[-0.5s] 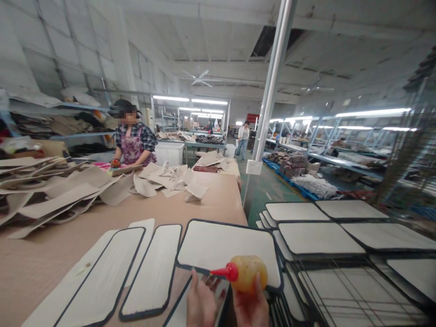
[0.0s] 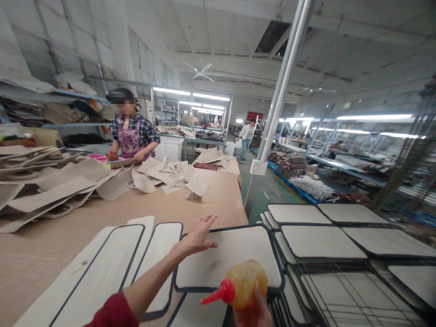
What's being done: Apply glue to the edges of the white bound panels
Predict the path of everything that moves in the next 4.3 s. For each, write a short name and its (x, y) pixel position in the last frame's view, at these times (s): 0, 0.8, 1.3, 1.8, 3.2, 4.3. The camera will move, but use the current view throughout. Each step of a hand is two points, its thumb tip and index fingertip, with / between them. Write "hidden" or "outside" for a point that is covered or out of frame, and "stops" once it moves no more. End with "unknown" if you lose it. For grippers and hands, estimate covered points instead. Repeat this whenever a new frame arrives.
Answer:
yellow glue bottle with red nozzle: (243, 283) (319, 264) (316, 262) (321, 274) (325, 287) (305, 285)
white panel with dark binding: (228, 258) (184, 260) (176, 264) (175, 267) (196, 263) (216, 256)
left hand: (213, 245)/(216, 216) (192, 244)/(207, 235) (186, 245)/(204, 237) (184, 246)/(203, 238) (201, 242)/(213, 232) (216, 232)/(222, 226)
right hand: (257, 283)/(244, 276) (335, 262)/(327, 250) (326, 264)/(315, 241) (336, 283)/(321, 246) (324, 287)/(350, 282) (303, 290)/(322, 276)

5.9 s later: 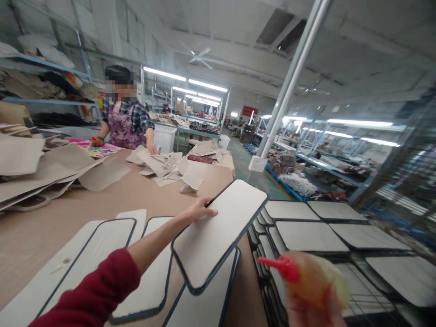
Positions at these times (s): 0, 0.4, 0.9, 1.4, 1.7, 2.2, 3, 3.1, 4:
yellow glue bottle with red nozzle: (312, 279) (375, 262) (369, 266) (373, 264) (353, 262) (331, 281) (317, 284) (315, 285) (316, 273)
white panel with dark binding: (219, 233) (206, 255) (203, 262) (204, 265) (202, 268) (227, 256) (239, 253) (239, 249) (253, 259)
left hand: (220, 215)/(223, 208) (206, 235)/(217, 220) (204, 240)/(218, 223) (205, 244)/(218, 229) (201, 242)/(216, 226) (225, 240)/(227, 225) (228, 243)/(232, 226) (226, 240)/(229, 225) (227, 257)/(230, 241)
right hand: (330, 280)/(313, 265) (399, 267)/(382, 248) (388, 272)/(376, 247) (392, 273)/(379, 246) (369, 273)/(354, 244) (345, 278)/(340, 273) unknown

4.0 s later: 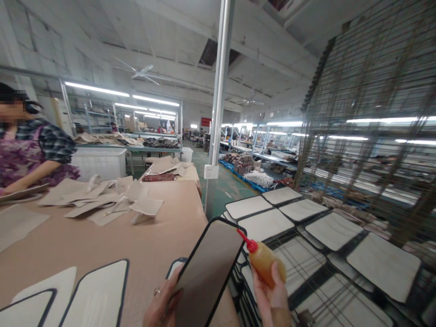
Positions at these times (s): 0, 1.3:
white panel with dark binding: (208, 275) (205, 298)
left hand: (177, 288)/(182, 266) (194, 280)/(198, 253)
right hand: (275, 258)/(268, 258) (257, 266)/(270, 258)

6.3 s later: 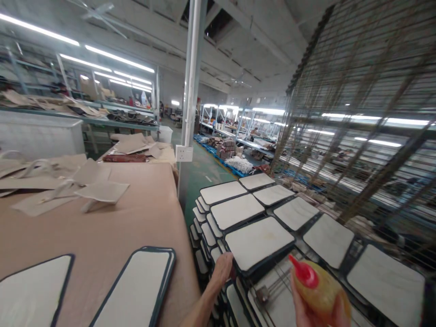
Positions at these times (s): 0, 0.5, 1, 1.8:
yellow glue bottle with red nozzle: hidden (250, 267) (201, 250) (190, 228)
white panel with dark binding: (136, 290) (136, 290) (134, 307) outside

